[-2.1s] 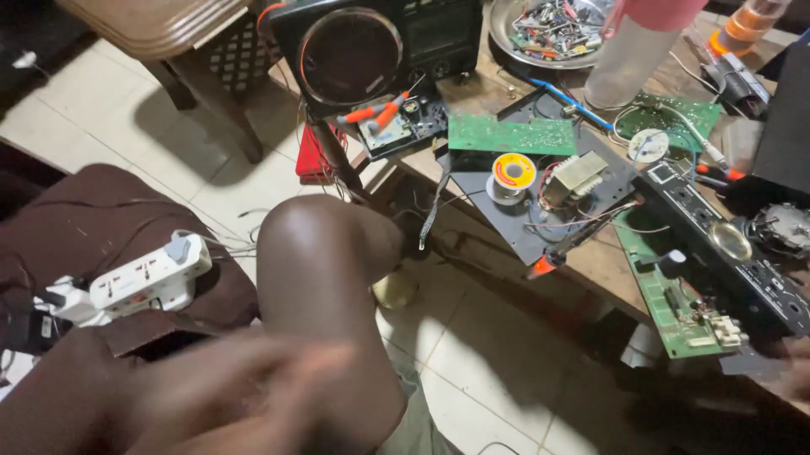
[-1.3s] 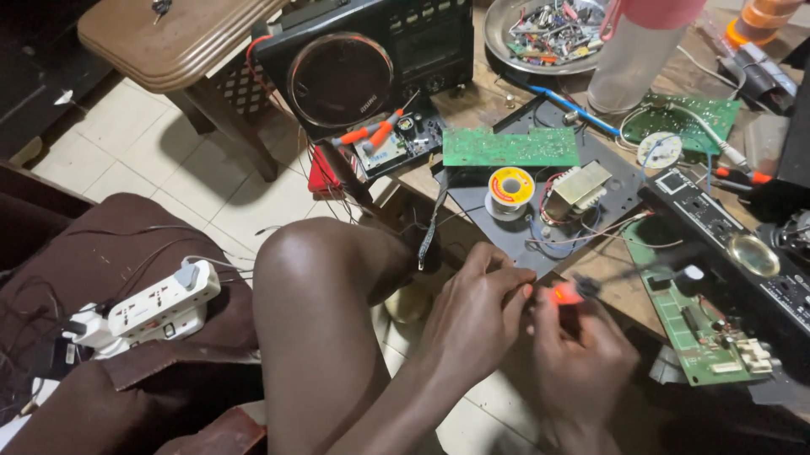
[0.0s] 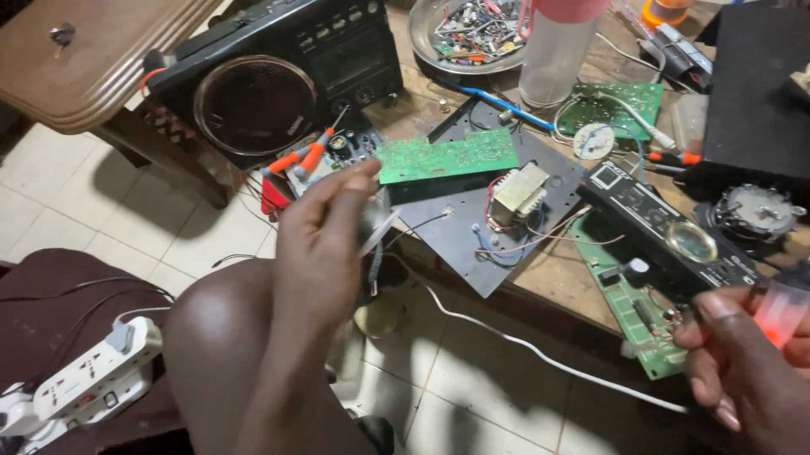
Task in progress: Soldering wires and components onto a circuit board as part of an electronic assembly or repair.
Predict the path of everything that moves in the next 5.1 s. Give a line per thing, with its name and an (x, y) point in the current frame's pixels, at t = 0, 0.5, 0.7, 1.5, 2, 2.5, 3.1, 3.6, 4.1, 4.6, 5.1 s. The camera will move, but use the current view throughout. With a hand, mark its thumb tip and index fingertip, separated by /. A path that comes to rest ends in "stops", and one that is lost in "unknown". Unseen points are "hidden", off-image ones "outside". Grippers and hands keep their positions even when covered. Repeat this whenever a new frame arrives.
soldering iron with glowing red handle: (787, 293) (772, 352) (778, 363) outside outside (803, 308) (656, 297) (733, 291) (656, 297) (711, 319) (714, 298)
solder spool with yellow label: (371, 225) (377, 255) (446, 275) (457, 260) (417, 263) (420, 288) (489, 302) (526, 333) (536, 347) (537, 351) (538, 355)
short red and white wire: (542, 239) (542, 239) (542, 239) (538, 226) (519, 230) (523, 230) (597, 245) (658, 258) (595, 259) (561, 253) (556, 256)
left hand: (360, 189)/(380, 167) (367, 208)/(396, 209) (470, 244)/(483, 248) (494, 252)/(491, 240) (464, 254)/(460, 252) (470, 259)/(470, 264) (538, 306)/(538, 295) (547, 287)/(574, 291) (576, 306)/(591, 299) (591, 320)/(598, 309) (597, 330)/(608, 323)
right hand: (721, 300)/(698, 319) (795, 290)/(757, 348) (801, 285)/(741, 364) (805, 304)/(765, 357) (767, 304)/(738, 353) (730, 303)/(703, 365) (600, 326)/(585, 317) (652, 309)/(640, 299) (594, 318)/(579, 319) (619, 330)/(620, 313) (638, 326)/(633, 316)

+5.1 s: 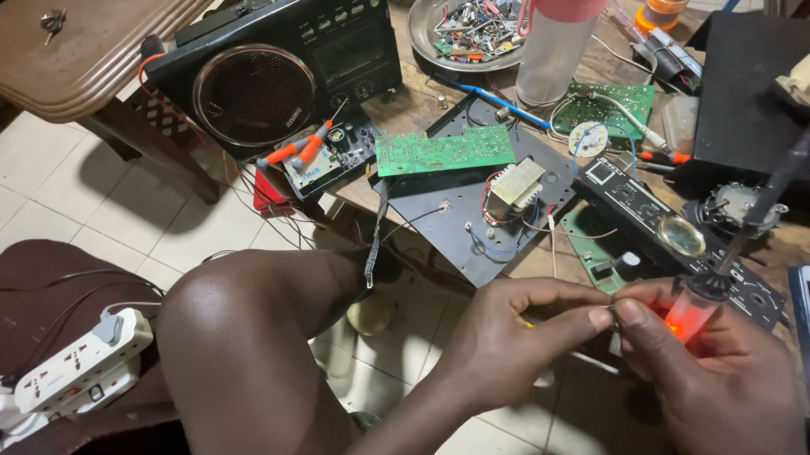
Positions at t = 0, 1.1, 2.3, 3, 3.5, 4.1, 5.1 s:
soldering iron with glowing red handle: (706, 288) (692, 306) (621, 347) (622, 334) (616, 335) (621, 332) (657, 294)
solder spool with yellow label: (534, 348) (543, 359) (511, 314) (516, 313) (518, 312) (516, 309) (533, 331)
short red and white wire: (553, 253) (536, 257) (524, 230) (524, 227) (523, 230) (523, 228) (544, 241)
left hand: (594, 319)/(605, 313) (583, 310)/(589, 315) (531, 259)/(540, 259) (534, 257)/(542, 254) (535, 256)/(544, 254) (531, 251)/(542, 252) (580, 297)/(585, 293)
right hand: (632, 319)/(627, 310) (617, 321)/(615, 310) (616, 374)/(611, 352) (625, 365)/(621, 342) (617, 363)/(614, 344) (621, 360)/(617, 337) (609, 315)/(598, 305)

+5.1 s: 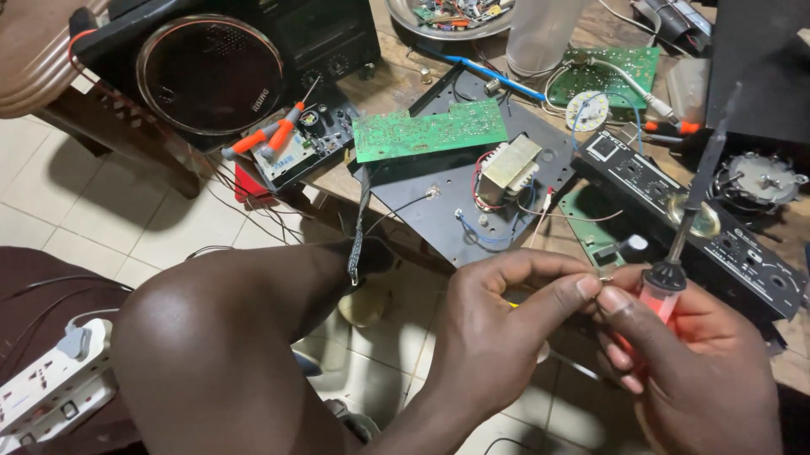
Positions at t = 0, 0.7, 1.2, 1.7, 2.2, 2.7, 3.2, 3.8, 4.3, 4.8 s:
soldering iron with glowing red handle: (666, 278) (673, 281) (678, 278) (689, 273) (647, 305) (611, 307) (614, 304) (613, 305) (622, 306) (666, 281)
solder spool with yellow label: (529, 329) (534, 330) (534, 313) (538, 319) (503, 305) (495, 280) (491, 274) (494, 276) (480, 268) (499, 291)
short red and white wire: (539, 225) (534, 229) (532, 228) (530, 226) (517, 209) (499, 209) (495, 208) (491, 208) (498, 202) (519, 217)
left hand: (581, 291)/(587, 284) (590, 293)/(593, 285) (594, 299)/(594, 294) (597, 301)/(597, 290) (543, 261)/(550, 254) (535, 258)/(536, 253) (529, 255)/(532, 255) (528, 259)/(528, 245) (522, 242)/(529, 239) (558, 274)/(562, 265)
right hand: (612, 303)/(601, 291) (623, 299)/(605, 287) (634, 294)/(619, 294) (638, 288)/(621, 297) (617, 325)/(615, 305) (595, 329)/(615, 361) (597, 325)/(608, 334) (595, 326)/(606, 323) (604, 326)/(616, 317) (609, 317)/(607, 288)

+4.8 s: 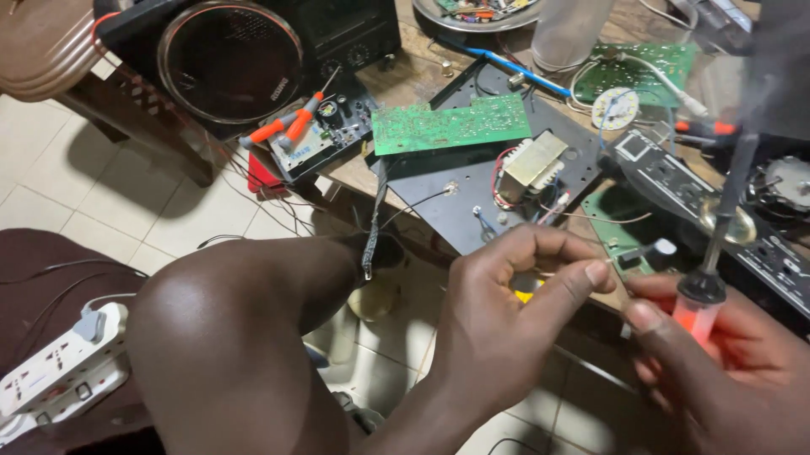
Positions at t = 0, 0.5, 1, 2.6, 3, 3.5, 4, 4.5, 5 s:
soldering iron with glowing red handle: (701, 288) (679, 284) (694, 299) outside (747, 291) (704, 275) (711, 291) (732, 286) outside
solder spool with yellow label: (528, 291) (577, 330) (562, 319) outside (668, 343) (450, 54) (442, 70) (436, 56) (436, 56)
short red and white wire: (552, 215) (569, 219) (559, 219) (555, 221) (600, 237) (477, 132) (451, 133) (459, 146) (556, 218)
left hand: (592, 277)/(597, 267) (593, 260)/(621, 291) (606, 269)/(603, 281) (628, 288)/(632, 272) (700, 397)/(684, 295) (433, 26)/(434, 69) (441, 41)/(419, 68) (417, 40)/(441, 67) (672, 311)/(753, 277)
right hand: (637, 322)/(636, 293) (615, 330)/(617, 303) (593, 334)/(622, 307) outside (672, 401)/(665, 330) (631, 361)/(617, 310) (641, 372)/(631, 333) (653, 354)/(637, 327) (672, 359)/(690, 312)

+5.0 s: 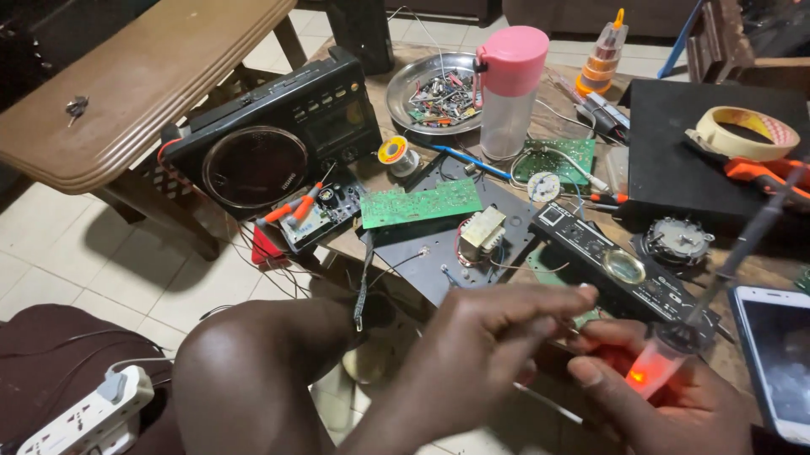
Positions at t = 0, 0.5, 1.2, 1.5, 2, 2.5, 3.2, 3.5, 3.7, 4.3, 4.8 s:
soldering iron with glowing red handle: (680, 339) (663, 350) (781, 329) (679, 315) (567, 258) (549, 222) (544, 223) (537, 216) (506, 204) (457, 189) (483, 207)
short red and white wire: (485, 273) (577, 340) (511, 319) (569, 324) (509, 383) (503, 381) (486, 320) (478, 316) (468, 305) (434, 241) (459, 254)
long black front panel with round dial: (620, 265) (620, 265) (620, 265) (620, 265) (620, 265) (620, 265) (620, 265) (622, 257) (617, 232) (535, 186) (566, 210)
left hand: (547, 329)/(585, 303) (555, 342)/(578, 297) (509, 290)/(518, 292) (580, 335)/(579, 332) (549, 322)/(548, 302) (523, 288)/(540, 294) (532, 288)/(532, 280) (523, 280)/(529, 270) (500, 264)/(509, 255) (451, 237)/(460, 234) (474, 255)/(476, 250)
right hand: (588, 380)/(597, 342) (592, 367)/(596, 356) (700, 329)/(682, 342) (618, 366)/(622, 313) (696, 392)/(735, 330) (753, 340)/(785, 312) (612, 304)/(637, 246) (626, 305)/(634, 249) (636, 275)/(643, 228) (551, 151)/(539, 154) (601, 153)/(588, 144)

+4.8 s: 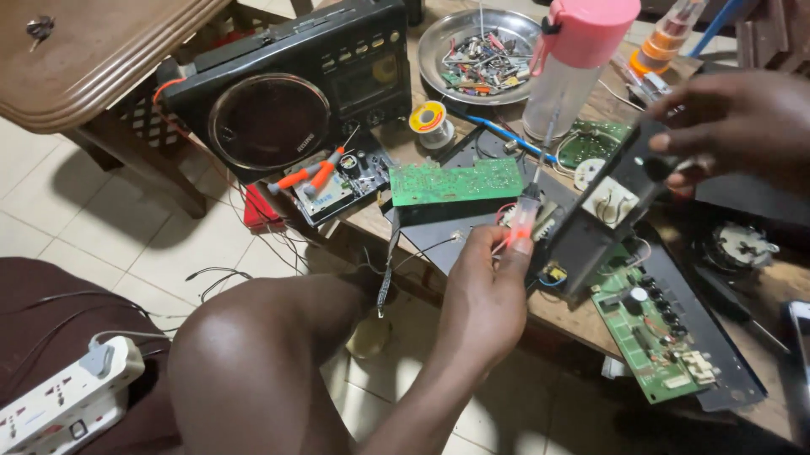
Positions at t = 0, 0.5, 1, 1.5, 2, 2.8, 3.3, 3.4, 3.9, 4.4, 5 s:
soldering iron with glowing red handle: (532, 196) (584, 218) (702, 273) (607, 249) (622, 246) (617, 283) (647, 280) (643, 260) (615, 241) (617, 240) (608, 229)
short red and white wire: (499, 246) (519, 273) (534, 265) (528, 259) (544, 261) (549, 269) (524, 277) (523, 276) (530, 275) (525, 285) (518, 285)
long black front panel with round dial: (613, 205) (587, 211) (587, 211) (587, 211) (587, 211) (578, 208) (572, 208) (575, 205) (567, 196) stops
left hand: (519, 249)/(515, 242) (558, 275)/(554, 264) (541, 273)/(550, 272) (526, 274)/(538, 270) (531, 278)/(546, 258) (551, 280)/(541, 276) (543, 272)/(533, 271) (542, 272)/(534, 268) (535, 278)/(533, 273) (540, 284)/(534, 281) (534, 277)/(526, 275)
right hand: (666, 146)/(648, 134) (633, 241)/(616, 231) (624, 293)/(644, 289) (574, 280)/(606, 291) (582, 273)/(601, 277) (570, 292)/(582, 299) (589, 293)/(618, 295) (582, 281)/(619, 280) (555, 274)/(571, 260) (562, 274)/(563, 259) (556, 261)/(572, 253)

